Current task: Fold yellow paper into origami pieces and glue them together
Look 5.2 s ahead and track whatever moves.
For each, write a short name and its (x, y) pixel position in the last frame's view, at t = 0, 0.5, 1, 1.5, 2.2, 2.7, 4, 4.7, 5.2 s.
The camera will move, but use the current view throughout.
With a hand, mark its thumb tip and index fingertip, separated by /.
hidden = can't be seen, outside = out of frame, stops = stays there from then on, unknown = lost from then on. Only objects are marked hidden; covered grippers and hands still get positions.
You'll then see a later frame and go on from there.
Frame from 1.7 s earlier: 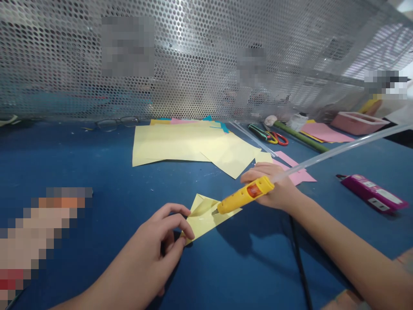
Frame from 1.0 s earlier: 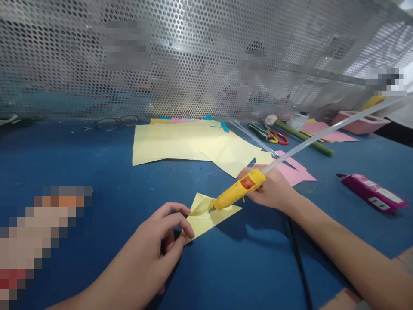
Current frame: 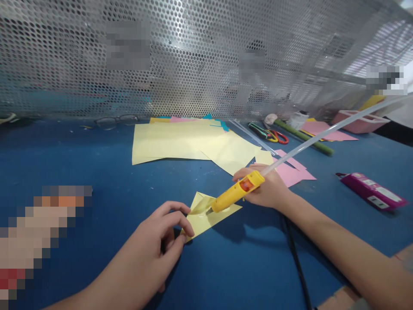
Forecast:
left hand: (191, 233)/(191, 244) (191, 233)/(192, 245) (191, 235)/(190, 244) (191, 237)/(189, 244) (191, 239)/(174, 244) (190, 236)/(173, 241) (192, 234)/(174, 245) stops
right hand: (230, 188)/(232, 181) (239, 185)/(225, 181) (239, 185)/(228, 182) (237, 186)/(234, 180) (237, 185)/(237, 180) (226, 191)/(228, 184) (229, 192)/(231, 190) (237, 189)/(239, 185) (233, 190)/(231, 182)

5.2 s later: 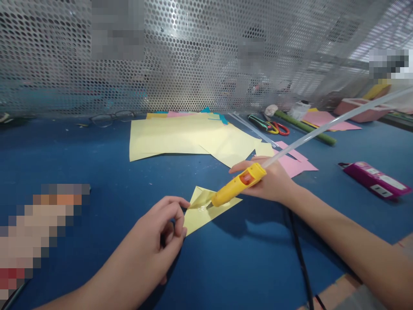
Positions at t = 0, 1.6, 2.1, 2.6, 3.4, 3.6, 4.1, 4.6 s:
yellow hot glue gun: (241, 183) (260, 160) (311, 135) (294, 145) stops
left hand: (190, 232)/(172, 238) (189, 222)/(174, 240) (190, 222)/(174, 241) (188, 229)/(176, 240) (182, 223)/(197, 208) (177, 227)/(198, 211) (163, 246)/(197, 215) (164, 260)/(208, 217)
right hand: (231, 183)/(229, 175) (253, 156)/(260, 150) (293, 135)/(296, 134) (294, 144)/(301, 139) (222, 199)/(212, 203) (223, 200)/(213, 209) (222, 202)/(215, 211) (219, 212)/(210, 216)

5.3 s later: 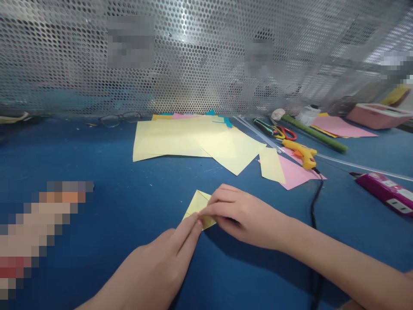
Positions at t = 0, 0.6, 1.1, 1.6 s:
small folded yellow origami triangle: (201, 210) (203, 219) (199, 221) (199, 227)
left hand: (169, 260)/(204, 225) (200, 232)/(200, 243) (184, 232)/(179, 257) (185, 229)/(178, 254)
right hand: (214, 214)/(198, 216) (202, 241)/(215, 235) (204, 236)/(202, 234) (200, 247)/(209, 248)

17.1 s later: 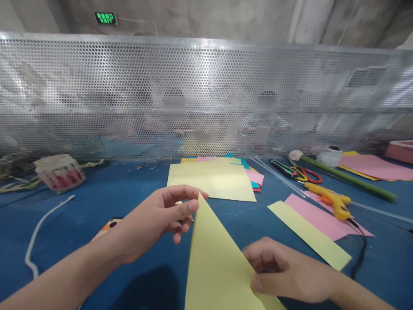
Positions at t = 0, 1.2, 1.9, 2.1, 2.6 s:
large yellow paper sheet: (219, 267) (220, 301) outside outside outside
left hand: (207, 200)/(205, 200) (221, 239)/(215, 250) (225, 232)/(209, 246) (230, 262)/(221, 256) (216, 220)/(202, 238)
right hand: (248, 294)/(230, 297) (208, 250)/(208, 282) (203, 272)/(237, 299) (211, 260)/(206, 301) (207, 271)/(227, 295)

